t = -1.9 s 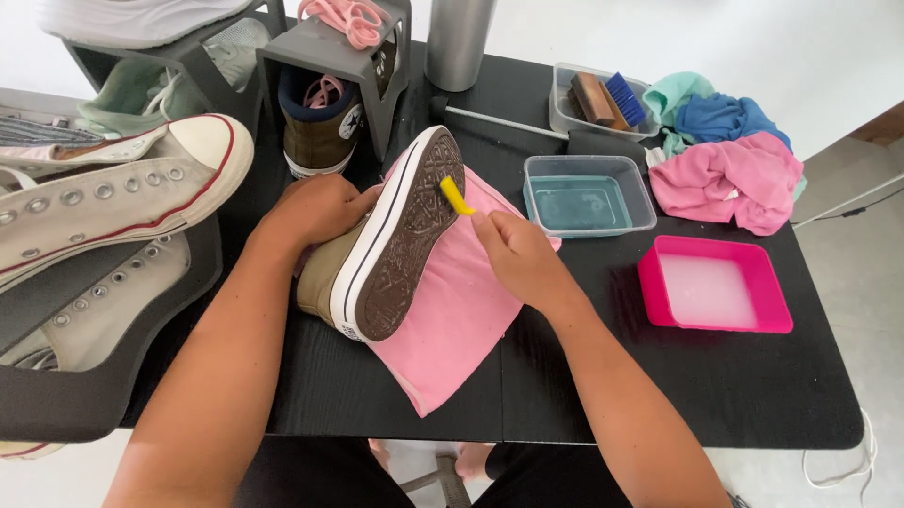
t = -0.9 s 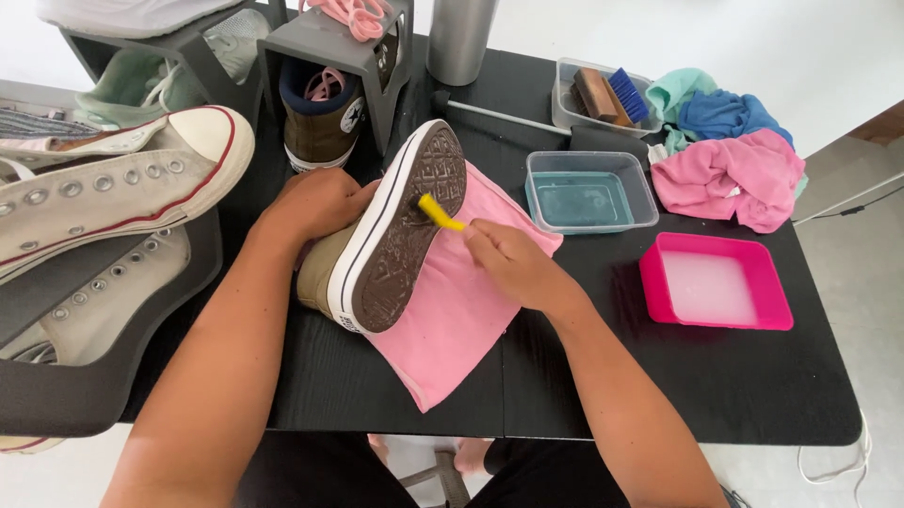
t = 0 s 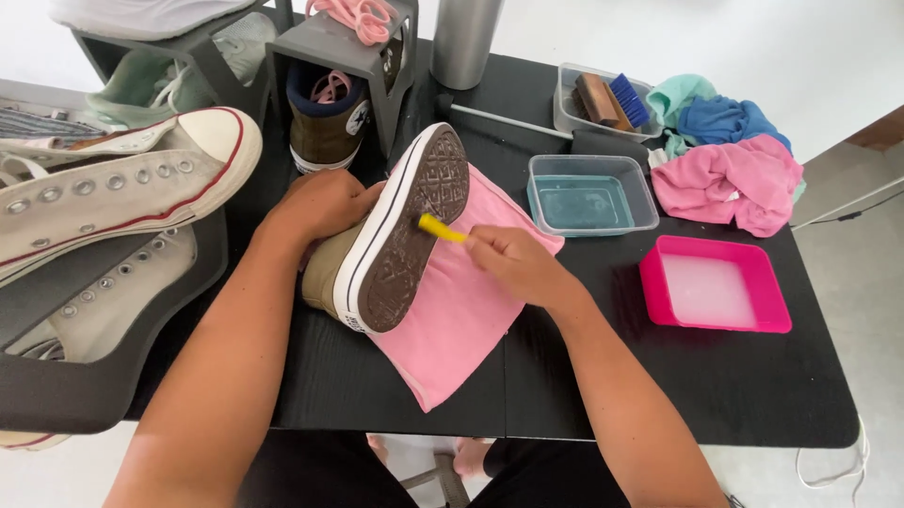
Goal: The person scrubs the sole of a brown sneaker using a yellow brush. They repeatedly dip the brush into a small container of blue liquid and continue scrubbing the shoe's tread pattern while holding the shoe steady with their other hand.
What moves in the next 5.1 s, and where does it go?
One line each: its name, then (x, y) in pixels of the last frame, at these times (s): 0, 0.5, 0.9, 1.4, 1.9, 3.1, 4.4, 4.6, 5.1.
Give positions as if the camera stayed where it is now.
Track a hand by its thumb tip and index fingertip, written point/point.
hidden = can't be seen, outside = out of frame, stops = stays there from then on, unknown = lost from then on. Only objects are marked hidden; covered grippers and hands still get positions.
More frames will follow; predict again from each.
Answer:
yellow brush: (460, 238) (468, 228) (464, 221) (472, 217) (470, 227) (478, 214) (480, 203) (492, 193) (483, 187)
right hand: (470, 248)/(477, 268) (478, 240)/(482, 259) (475, 232)/(475, 255) (481, 227)/(479, 248) (480, 233)/(476, 253) (492, 224)/(482, 224) (493, 216)/(485, 200) (506, 207)/(495, 191) (498, 208)/(486, 186)

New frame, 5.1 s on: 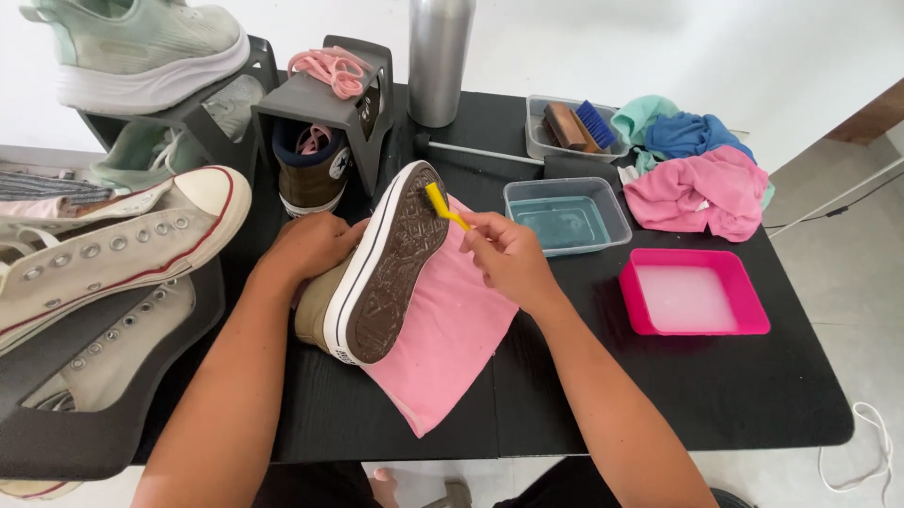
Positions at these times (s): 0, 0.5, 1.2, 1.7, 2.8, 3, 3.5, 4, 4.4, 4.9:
brown high-top sneaker: (376, 267) (377, 266) (396, 284) (403, 283) (366, 179) (367, 180) (383, 182) (375, 182) stops
yellow brush: (458, 219) (475, 221) (563, 178) (575, 215) (545, 219) (544, 222) (546, 224) (544, 226) (548, 227) (556, 205)
left hand: (367, 223)/(347, 258) (368, 224)/(349, 258) (403, 222)/(373, 255) (436, 201)/(402, 233) (304, 165)/(327, 214) (293, 173)/(340, 181) (296, 201)/(362, 195) (287, 192)/(351, 147) (297, 189)/(363, 162) (292, 183)/(358, 177)
right hand: (472, 237)/(461, 217) (487, 235)/(477, 216) (567, 195)/(568, 169) (569, 227)/(568, 203) (548, 231)/(547, 219) (546, 234)/(547, 222) (551, 236)/(549, 223) (549, 240)/(549, 229) (551, 237)/(550, 227) (561, 222)/(560, 208)

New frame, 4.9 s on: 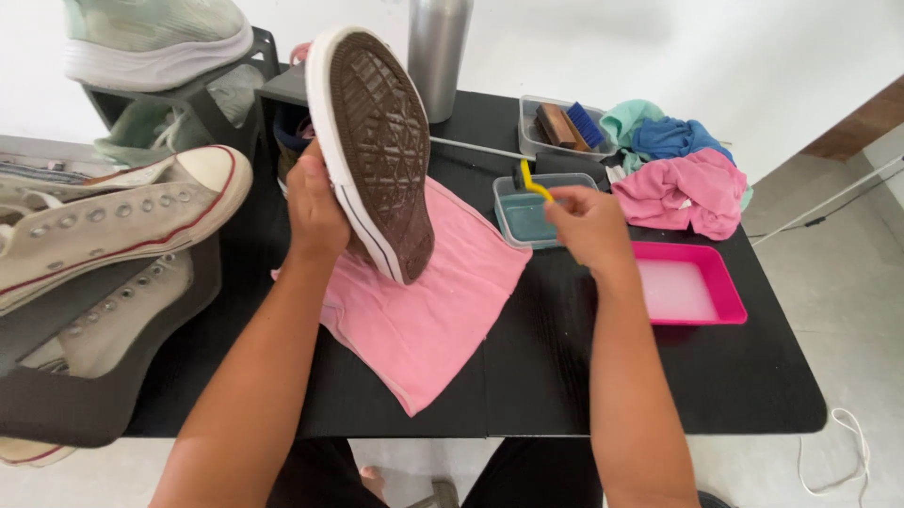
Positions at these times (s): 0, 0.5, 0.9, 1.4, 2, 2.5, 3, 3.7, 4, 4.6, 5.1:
yellow brush: (545, 193) (459, 137) (427, 144) (437, 176) (437, 206) (437, 205) (439, 216) (449, 243) (457, 261) (474, 260) (468, 263)
left hand: (295, 151)/(357, 153) (294, 157)/(357, 150) (301, 155)/(364, 151) (299, 156)/(369, 141) (294, 154)/(365, 137) (299, 157)/(354, 117) (298, 156)/(345, 117) (305, 160)/(345, 124) (310, 167)/(330, 124) (317, 158)/(356, 168) (317, 157)/(358, 164)
right hand: (550, 210)/(548, 197) (473, 150)/(467, 123) (438, 160)/(419, 144) (443, 192)/(434, 177) (442, 217)/(435, 212) (440, 216)/(433, 210) (441, 226)/(435, 225) (453, 249)/(443, 245) (451, 278)/(444, 273) (468, 272)/(464, 276) (454, 279)/(451, 277)

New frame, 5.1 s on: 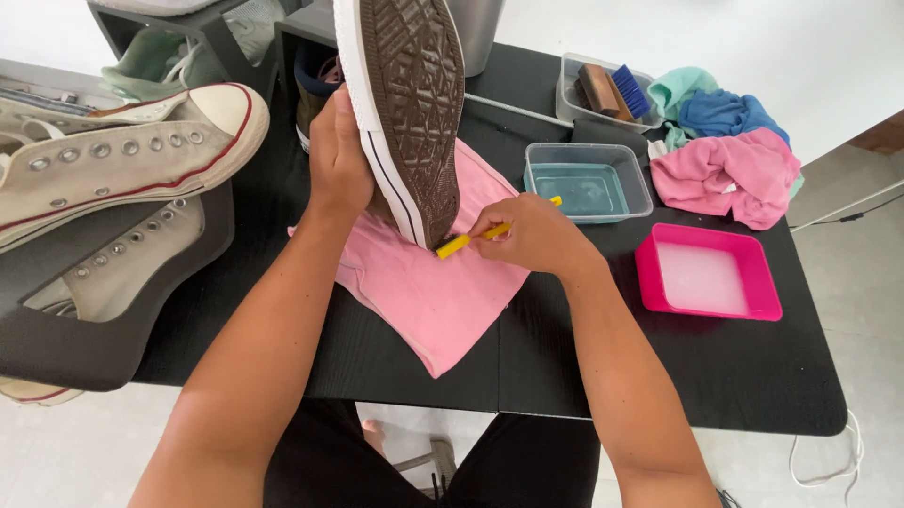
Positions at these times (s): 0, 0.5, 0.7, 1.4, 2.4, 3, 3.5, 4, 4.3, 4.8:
yellow brush: (492, 231) (504, 218) (499, 225) (510, 201) (511, 212) (504, 200) (512, 118) (529, 17) (529, 18) (491, 80)
left hand: (340, 97)/(384, 110) (341, 97)/(385, 104) (341, 98)/(384, 109) (328, 100)/(373, 74) (329, 98)/(371, 67) (331, 103)/(363, 64) (329, 103)/(372, 85) (320, 123)/(395, 96) (339, 126)/(411, 82) (349, 139)/(406, 85)
right hand: (475, 247)/(472, 244) (490, 229)/(485, 227) (479, 233)/(476, 231) (489, 209)/(486, 199) (491, 221)/(486, 211) (492, 206)/(480, 193) (487, 134)/(485, 117) (534, 40)/(519, 2) (537, 33)/outside (483, 91)/(491, 79)

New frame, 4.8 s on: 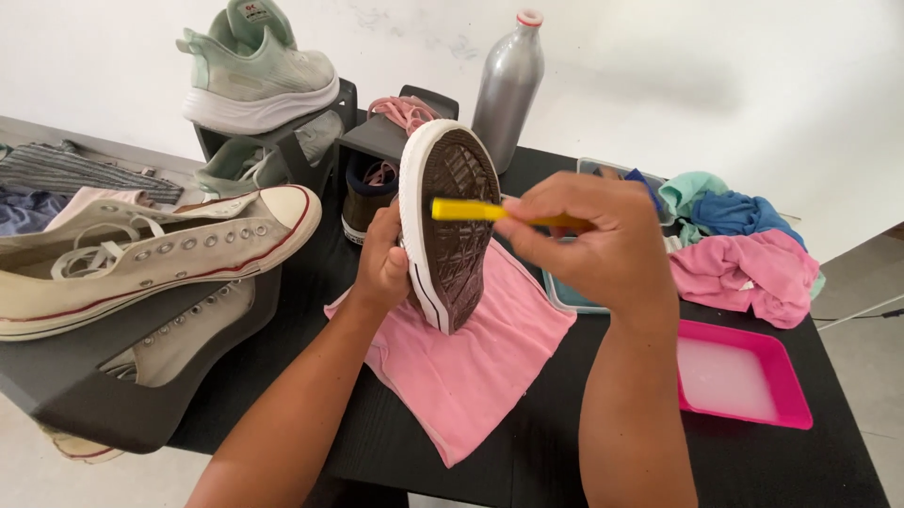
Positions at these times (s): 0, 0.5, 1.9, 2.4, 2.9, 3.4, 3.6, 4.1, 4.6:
brown high-top sneaker: (446, 226) (444, 228) (455, 226) (459, 226) (459, 228) (466, 233) stops
yellow brush: (506, 213) (508, 209) (514, 229) (521, 217) (522, 229) (539, 202) (535, 231) (549, 180) (539, 204)
left hand: (387, 248)/(438, 199) (391, 235)/(436, 170) (406, 246)/(444, 196) (414, 251)/(446, 209) (414, 252)/(445, 218) (428, 273)/(443, 226) stops
right hand: (499, 220)/(505, 214) (510, 217)/(502, 200) (508, 242)/(506, 234) (518, 227)/(519, 219) (520, 241)/(516, 234) (536, 214)/(531, 201) (533, 239)/(525, 227) (546, 190)/(545, 174) (541, 215)/(531, 197)

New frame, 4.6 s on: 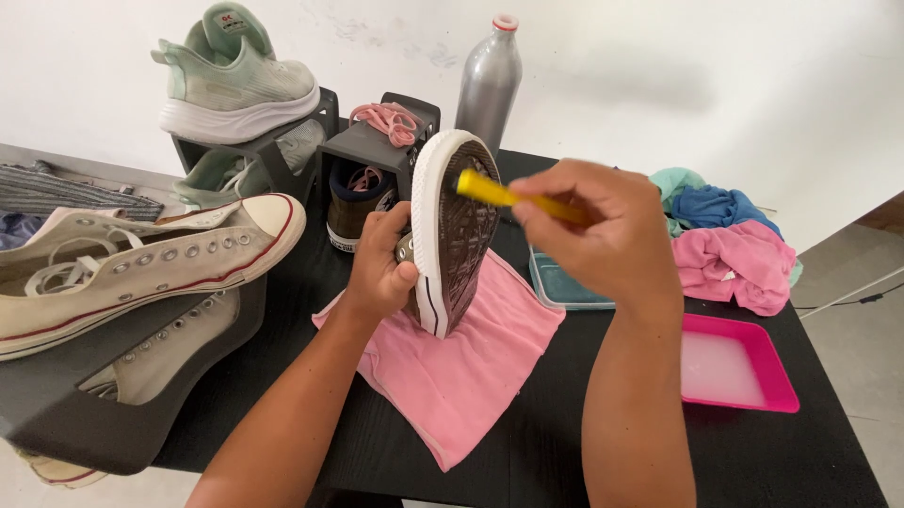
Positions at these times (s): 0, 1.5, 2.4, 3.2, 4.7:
brown high-top sneaker: (451, 233) (441, 228) (427, 230) (422, 227) (411, 216)
yellow brush: (521, 199) (532, 189) (496, 173) (468, 244) (473, 305)
left hand: (410, 275)/(431, 229) (401, 263)/(427, 223) (374, 248)/(422, 190) (367, 233)/(418, 186) (367, 223)/(409, 196)
right hand: (524, 210)/(513, 192) (539, 202)/(529, 177) (499, 180)/(494, 164) (475, 259)/(463, 256) (472, 315)/(469, 301)

